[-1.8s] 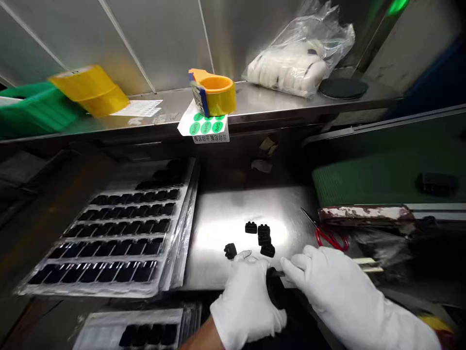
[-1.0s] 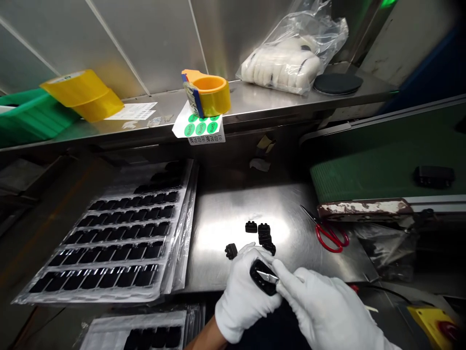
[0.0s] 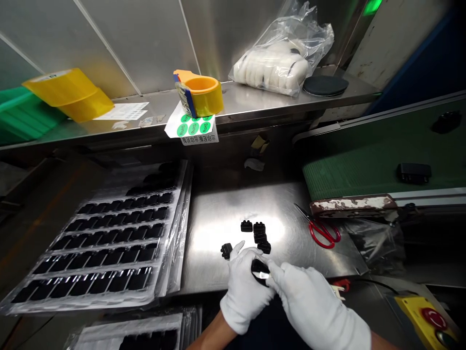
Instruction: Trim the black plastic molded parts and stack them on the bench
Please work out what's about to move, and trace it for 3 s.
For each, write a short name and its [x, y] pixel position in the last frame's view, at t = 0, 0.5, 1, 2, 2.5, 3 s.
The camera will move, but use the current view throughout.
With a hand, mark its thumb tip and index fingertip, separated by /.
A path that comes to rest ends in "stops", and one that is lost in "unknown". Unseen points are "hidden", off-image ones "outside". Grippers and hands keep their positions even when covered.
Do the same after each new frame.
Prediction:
black plastic molded part: [260, 271] [242, 282] [208, 255] [211, 258] stops
black plastic molded part: [246, 227] [246, 227] [246, 227] [250, 231] [272, 272] [275, 271]
slim trimming knife: [265, 276] [276, 266] [274, 275] [287, 265] [291, 303] [291, 269]
left hand: [270, 277]/[267, 269] [256, 292]/[257, 284] [203, 260]/[209, 247] [253, 238]/[252, 233] [279, 300]/[277, 279] [294, 282]/[282, 286]
right hand: [276, 277]/[269, 275] [276, 269]/[280, 284] [274, 273]/[282, 289] [275, 268]/[271, 259] [277, 288]/[278, 293] [296, 278]/[282, 248]

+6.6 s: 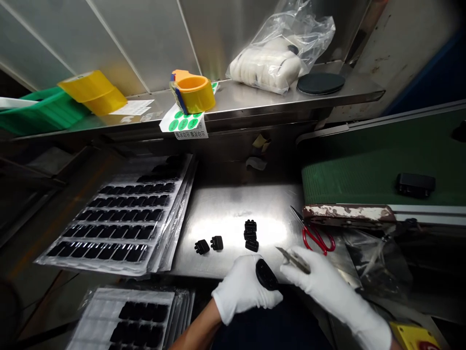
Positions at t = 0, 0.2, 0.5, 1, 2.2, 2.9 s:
black plastic molded part: [202, 247] [202, 247] [202, 247] [202, 247] [199, 246] [228, 238]
black plastic molded part: [217, 243] [217, 243] [217, 243] hidden [210, 248] [234, 256]
black plastic molded part: hidden [267, 277] [233, 269] [239, 228] [233, 226] [233, 226]
slim trimming knife: [294, 260] [295, 267] [294, 246] [297, 238] stops
right hand: [279, 267]/[287, 271] [283, 268]/[287, 278] [290, 250]/[287, 241] [279, 255]/[278, 247] [212, 250]/[203, 248] [234, 265]/[234, 250]

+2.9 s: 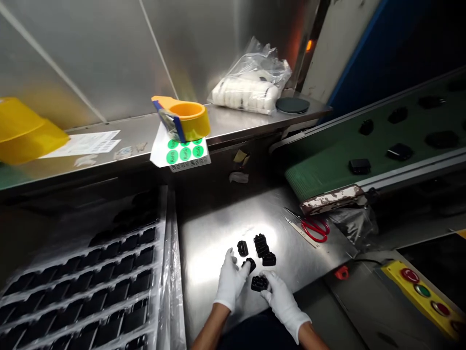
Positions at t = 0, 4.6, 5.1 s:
black plastic molded part: hidden [297, 256] [283, 241]
left hand: [248, 260]/[232, 247] [251, 301]/[247, 287] [249, 276]/[249, 259]
right hand: [266, 293]/[258, 275] [295, 262]/[295, 257] [271, 266]/[261, 252]

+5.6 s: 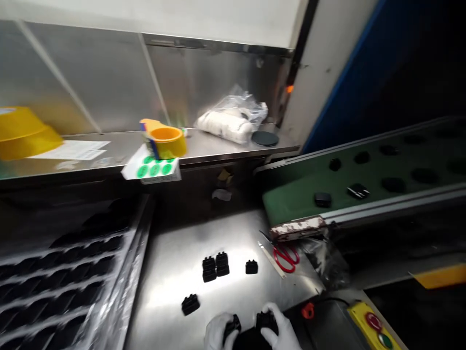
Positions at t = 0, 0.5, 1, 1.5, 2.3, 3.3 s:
black plastic molded part: [306, 307] [454, 326] outside outside outside hidden
black plastic molded part: [267, 323] outside outside outside hidden hidden
right hand: [265, 330]/[264, 313] outside outside outside outside outside

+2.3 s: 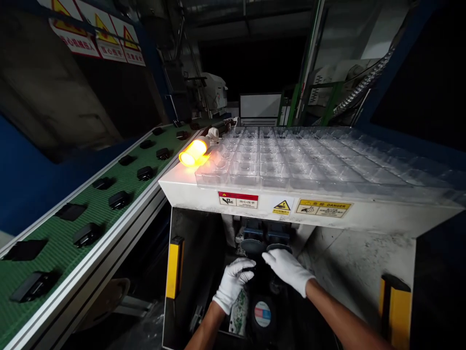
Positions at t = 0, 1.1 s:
right hand: [266, 255]/[269, 266] [233, 258]/[240, 264]

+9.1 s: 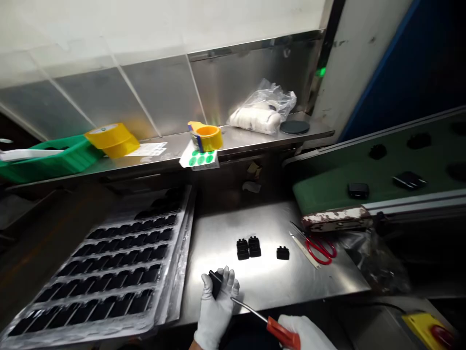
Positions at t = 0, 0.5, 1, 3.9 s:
black plastic molded part: hidden [279, 297] outside hidden
red air blow gun: hidden [410, 339] [369, 332] hidden

